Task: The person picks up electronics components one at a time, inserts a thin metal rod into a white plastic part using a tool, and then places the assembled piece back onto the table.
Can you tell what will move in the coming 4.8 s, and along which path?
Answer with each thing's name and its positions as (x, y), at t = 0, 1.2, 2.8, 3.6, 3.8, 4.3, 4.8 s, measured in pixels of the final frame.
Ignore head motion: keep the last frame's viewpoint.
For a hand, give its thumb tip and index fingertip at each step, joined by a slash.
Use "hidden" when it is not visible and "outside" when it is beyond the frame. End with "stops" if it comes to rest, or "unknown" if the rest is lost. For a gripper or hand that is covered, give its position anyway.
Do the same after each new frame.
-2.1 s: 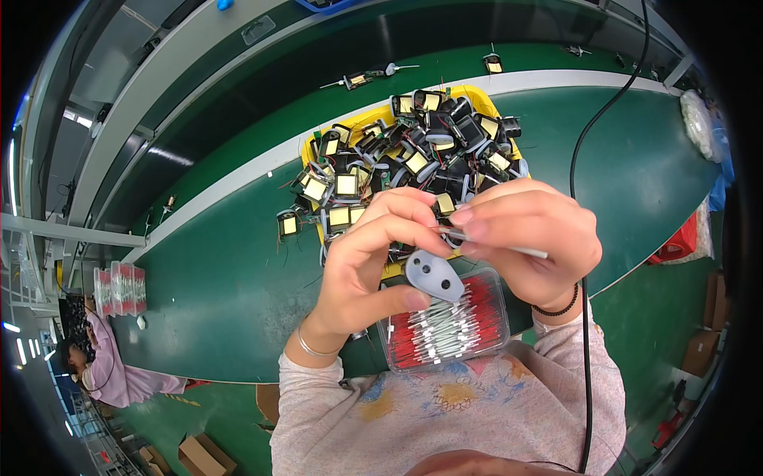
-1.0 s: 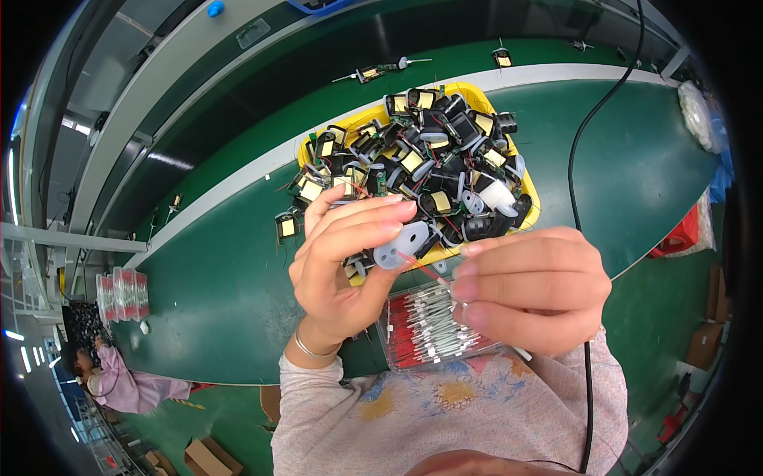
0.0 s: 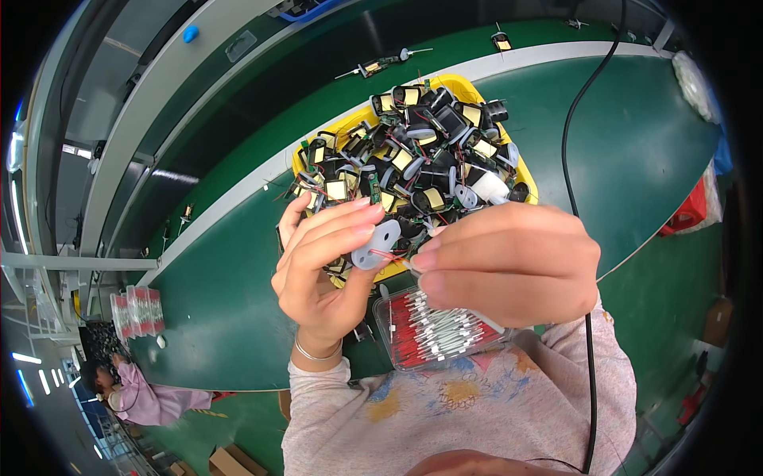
black component with white cap: (373, 246) (382, 261) (316, 105) stops
black component with white cap: hidden hidden (419, 141) (393, 222) (394, 223) (377, 209) (419, 274)
thin rod with red wires: (439, 288) (417, 251) (337, 103) stops
thin rod with red wires: hidden hidden hidden (454, 261) (462, 266) (443, 258) (452, 210)
left hand: (395, 242)/(366, 229) (419, 272)/(375, 250) (425, 154)/(427, 116) (393, 257)/(400, 192) (404, 268)/(392, 182) (398, 233)/(384, 183) (428, 303)/(439, 263)
right hand: (469, 299)/(441, 269) (442, 257)/(427, 246) (430, 316)/(425, 310) (464, 243)/(446, 244) (478, 227)/(453, 233) (459, 224)/(443, 216) (485, 194)/(478, 174)

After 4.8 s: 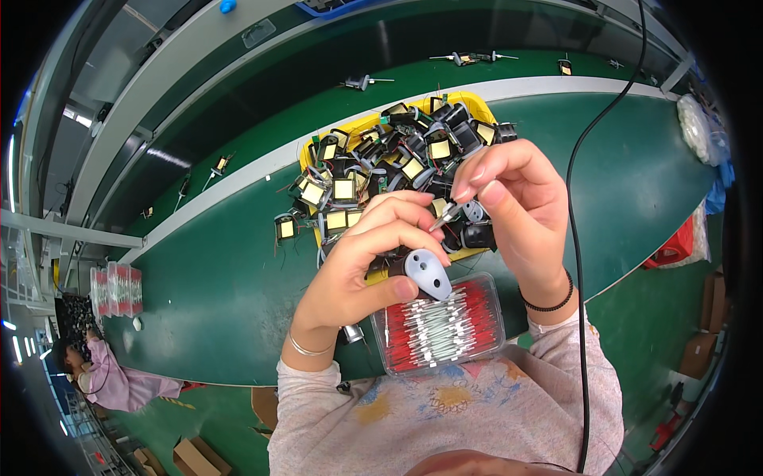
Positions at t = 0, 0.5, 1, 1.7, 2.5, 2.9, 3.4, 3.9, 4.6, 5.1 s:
black component with white cap: (420, 273) (415, 236) (392, 237) (379, 240) (392, 253) (382, 270) (376, 298) (350, 302) (290, 123) (267, 132)
thin rod with red wires: (453, 209) (516, 192) (483, 228) (455, 290) (456, 286) (412, 279) (400, 302) (364, 310) (292, 96) (282, 111)
left hand: (428, 302)/(440, 262) (431, 266)/(423, 224) (415, 247)/(392, 213) (406, 246)/(367, 217) (413, 264)/(380, 229) (407, 299)/(365, 239) (419, 308)/(377, 270) (414, 295)/(365, 269) (360, 125)/(355, 114) (367, 155)/(368, 147)
right hand: (485, 194)/(478, 174) (490, 205)/(501, 181) (470, 252)/(489, 215) (443, 293)/(450, 272) (429, 287)/(429, 260) (444, 285)/(434, 264) (449, 293)/(424, 267) (427, 279)/(410, 274) (444, 318)/(436, 299) (440, 325)/(431, 316)

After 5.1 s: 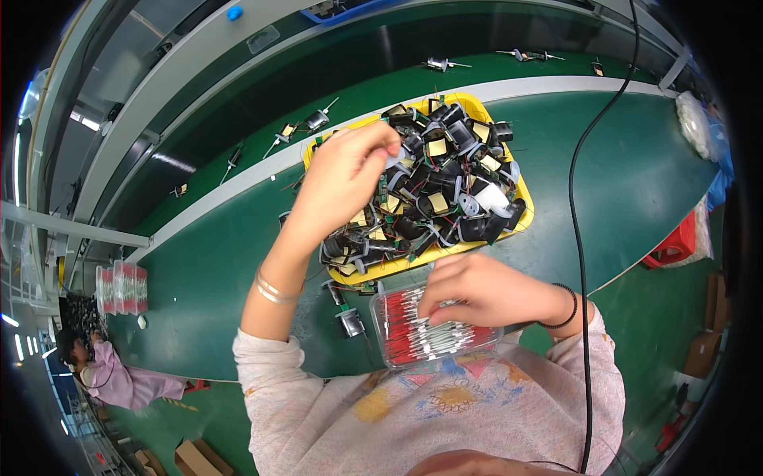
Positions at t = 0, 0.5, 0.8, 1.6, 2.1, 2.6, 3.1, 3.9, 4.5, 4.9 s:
black component with white cap: (393, 157) (365, 213) (406, 244) (407, 263) (405, 255) (397, 259) (402, 265) (385, 244) (380, 267) (361, 270)
thin rod with red wires: hidden (433, 191) (437, 185) (443, 208) (445, 210) (453, 216) (451, 224) (480, 255) (462, 296) (427, 323)
left hand: (388, 157)/(389, 149) (379, 232)/(375, 195) (425, 274)/(429, 231) (417, 299)/(432, 253) (424, 290)/(425, 237) (412, 292)/(423, 245) (418, 310)/(426, 254) (415, 254)/(373, 221) (410, 280)/(358, 246) (396, 281)/(335, 252)
right hand: (441, 318)/(433, 309) (443, 175)/(437, 165) (450, 178)/(451, 157) (434, 222)/(424, 208) (433, 219)/(431, 202) (436, 225)/(439, 208) (440, 234)/(436, 218) (449, 267)/(468, 235) (432, 296)/(443, 263) (416, 319)/(424, 300)

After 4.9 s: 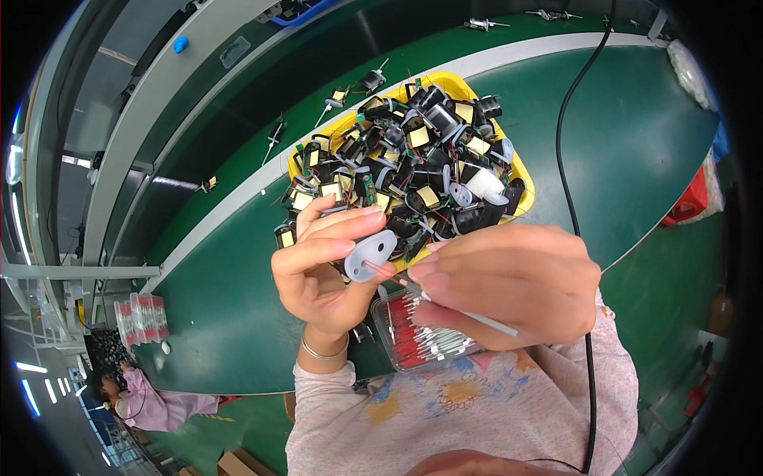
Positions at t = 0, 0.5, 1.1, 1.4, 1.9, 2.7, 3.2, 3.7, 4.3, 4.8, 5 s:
black component with white cap: (367, 256) (353, 262) (336, 276) (333, 278) (332, 321) (267, 175) (177, 192) stops
black component with white cap: hidden hidden hidden hidden hidden hidden (360, 167) (346, 185) (355, 234) (278, 272) (331, 289)
thin rod with red wires: (441, 301) (427, 308) (372, 273) (349, 285) (345, 331) (308, 158) (164, 199) stops
thin rod with red wires: hidden hidden hidden hidden hidden hidden hidden (418, 287) (402, 285) (388, 222) (381, 237)
left hand: (404, 262)/(336, 240) (393, 266)/(324, 248) (393, 291)/(335, 241) (376, 285)/(335, 260) (387, 307)/(337, 298) (308, 153)/(303, 141) (373, 182)/(351, 166) (338, 205)/(328, 181) (388, 266)/(355, 195) (284, 285)/(302, 242) (346, 311)/(345, 269)
right hand: (429, 299)/(434, 277) (413, 303)/(423, 280) (403, 265)/(401, 250) (423, 261)/(400, 256) (416, 297)/(389, 291) (401, 243)/(397, 191) (433, 320)/(425, 309) (410, 290)/(405, 270) (418, 262)/(393, 270) (393, 230)/(369, 184) (402, 240)/(362, 210)

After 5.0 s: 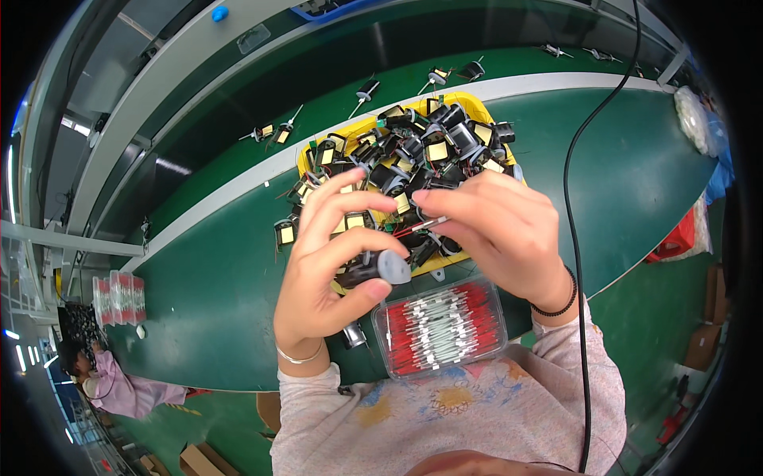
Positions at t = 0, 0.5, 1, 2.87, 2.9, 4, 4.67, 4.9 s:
black component with white cap: (379, 268) (392, 296) (391, 262) (402, 263) (402, 263) (397, 267) (405, 249) (403, 256)
thin rod with red wires: (436, 221) (451, 279) (520, 203) (450, 298) (450, 298) (458, 295) (442, 249) (429, 254)
left hand: (395, 288)/(392, 252) (401, 321)/(414, 282) (412, 296)/(412, 248) (427, 267)/(396, 243) (427, 266)/(396, 243) (423, 272)/(396, 248) (420, 268)/(384, 239) (419, 274)/(391, 253)
right hand: (449, 228)/(429, 194) (444, 275)/(441, 264) (502, 217)/(522, 189) (451, 295)/(454, 288) (454, 297)/(454, 287) (470, 305)/(459, 277) (452, 251)/(458, 237) (454, 254)/(445, 246)

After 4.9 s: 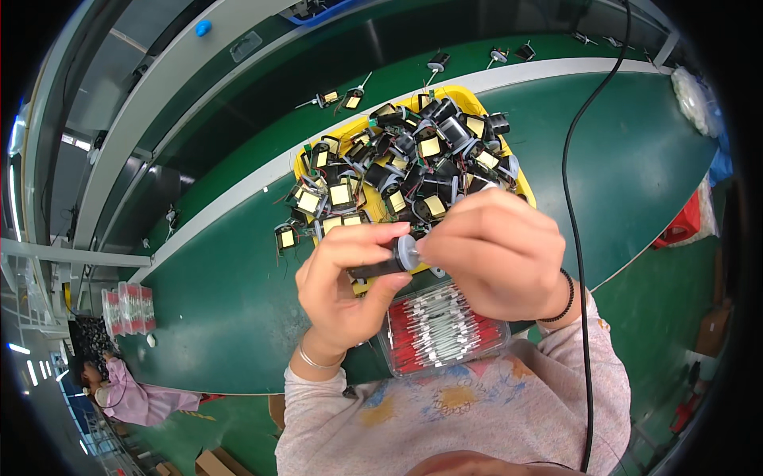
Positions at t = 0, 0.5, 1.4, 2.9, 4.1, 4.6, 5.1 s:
black component with white cap: (389, 256) (390, 278) (291, 117) (327, 109) stops
black component with white cap: hidden hidden hidden (368, 229) (378, 254) (374, 264) (372, 264)
thin rod with red wires: (420, 252) (417, 274) hidden (339, 92) stops
thin rod with red wires: hidden hidden hidden (438, 165) (471, 257) (457, 285) (435, 304)
left hand: (411, 273)/(380, 253) (410, 283)/(370, 272) (320, 121)/(313, 105) (395, 247)/(378, 205) (408, 264)/(357, 234) (407, 272)/(350, 245) (404, 272)/(346, 246)
right hand: (446, 251)/(433, 244) (444, 266)/(424, 262) (449, 327)/(440, 316) (456, 142)/(443, 127) (445, 270)/(461, 233) (437, 291)/(451, 265) (440, 307)/(440, 292)

